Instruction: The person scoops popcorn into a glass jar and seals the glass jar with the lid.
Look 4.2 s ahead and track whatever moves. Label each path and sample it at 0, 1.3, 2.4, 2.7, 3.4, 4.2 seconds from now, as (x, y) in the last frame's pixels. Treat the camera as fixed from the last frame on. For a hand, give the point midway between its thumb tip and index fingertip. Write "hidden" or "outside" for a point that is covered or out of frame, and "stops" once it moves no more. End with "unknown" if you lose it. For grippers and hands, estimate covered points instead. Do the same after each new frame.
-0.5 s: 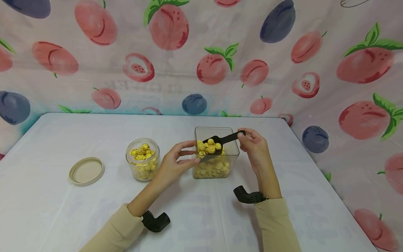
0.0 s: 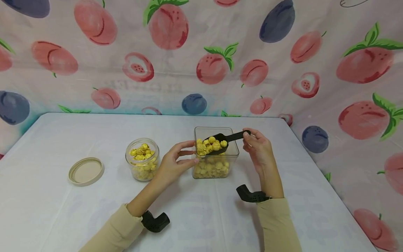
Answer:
black plastic scoop: (225, 140) (225, 142) (224, 139) (226, 138) (228, 133) (226, 130)
right hand: (245, 132) (245, 133) (244, 131) (246, 131) (252, 128) (250, 124)

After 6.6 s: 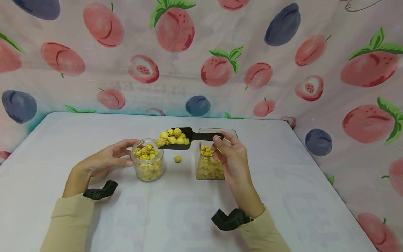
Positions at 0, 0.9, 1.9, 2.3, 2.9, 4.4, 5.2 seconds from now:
black plastic scoop: (190, 137) (180, 142) (180, 143) (178, 144) (181, 141) (191, 133) (234, 130)
left hand: (140, 153) (141, 153) (140, 153) (140, 153) (140, 153) (140, 153) (155, 129)
right hand: (217, 135) (205, 141) (203, 142) (198, 145) (202, 142) (215, 131) (258, 122)

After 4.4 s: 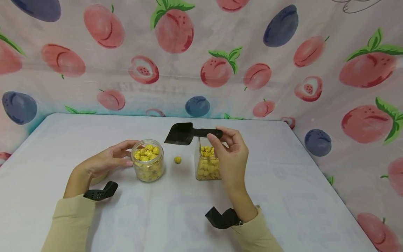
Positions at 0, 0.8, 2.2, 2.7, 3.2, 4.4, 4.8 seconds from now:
black plastic scoop: (191, 133) (233, 130) (231, 144) (223, 148) (222, 148) (219, 148) (218, 147)
left hand: (140, 154) (155, 129) (201, 152) unknown
right hand: (214, 131) (257, 122) (241, 129) (232, 134) (237, 134) (233, 134) (232, 134)

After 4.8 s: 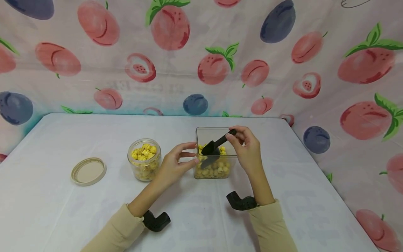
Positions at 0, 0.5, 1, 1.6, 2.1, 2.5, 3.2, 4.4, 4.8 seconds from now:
black plastic scoop: (215, 146) (217, 145) (216, 144) (223, 139) (227, 136) (232, 132) (228, 127) (212, 128) (201, 131)
left hand: (199, 151) (199, 151) (199, 151) (199, 151) (199, 151) (198, 151) (198, 151) (162, 132) (145, 138)
right hand: (229, 132) (231, 131) (233, 131) (244, 130) (249, 128) (253, 126) (253, 122) (242, 124) (229, 128)

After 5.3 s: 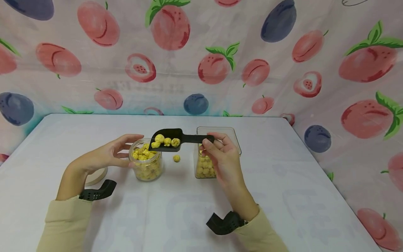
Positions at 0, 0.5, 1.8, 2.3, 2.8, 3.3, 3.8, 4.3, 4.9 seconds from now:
black plastic scoop: (180, 139) (172, 145) (169, 143) (154, 147) (156, 151) (167, 155) (190, 142) (227, 130) (232, 145)
right hand: (207, 138) (194, 144) (186, 144) (172, 153) (172, 165) (182, 165) (207, 148) (241, 133) (241, 133)

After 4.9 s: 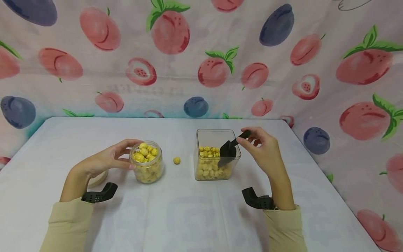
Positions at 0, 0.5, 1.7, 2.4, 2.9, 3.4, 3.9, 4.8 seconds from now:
round beige jar lid: (97, 178) (97, 178) (97, 178) (97, 178) (97, 178) (97, 178) (97, 178) (90, 174)
left hand: (141, 154) (141, 155) (142, 154) (142, 154) (142, 154) (139, 152) (127, 146) (89, 170)
right hand: (241, 135) (242, 138) (186, 143) (154, 156) stops

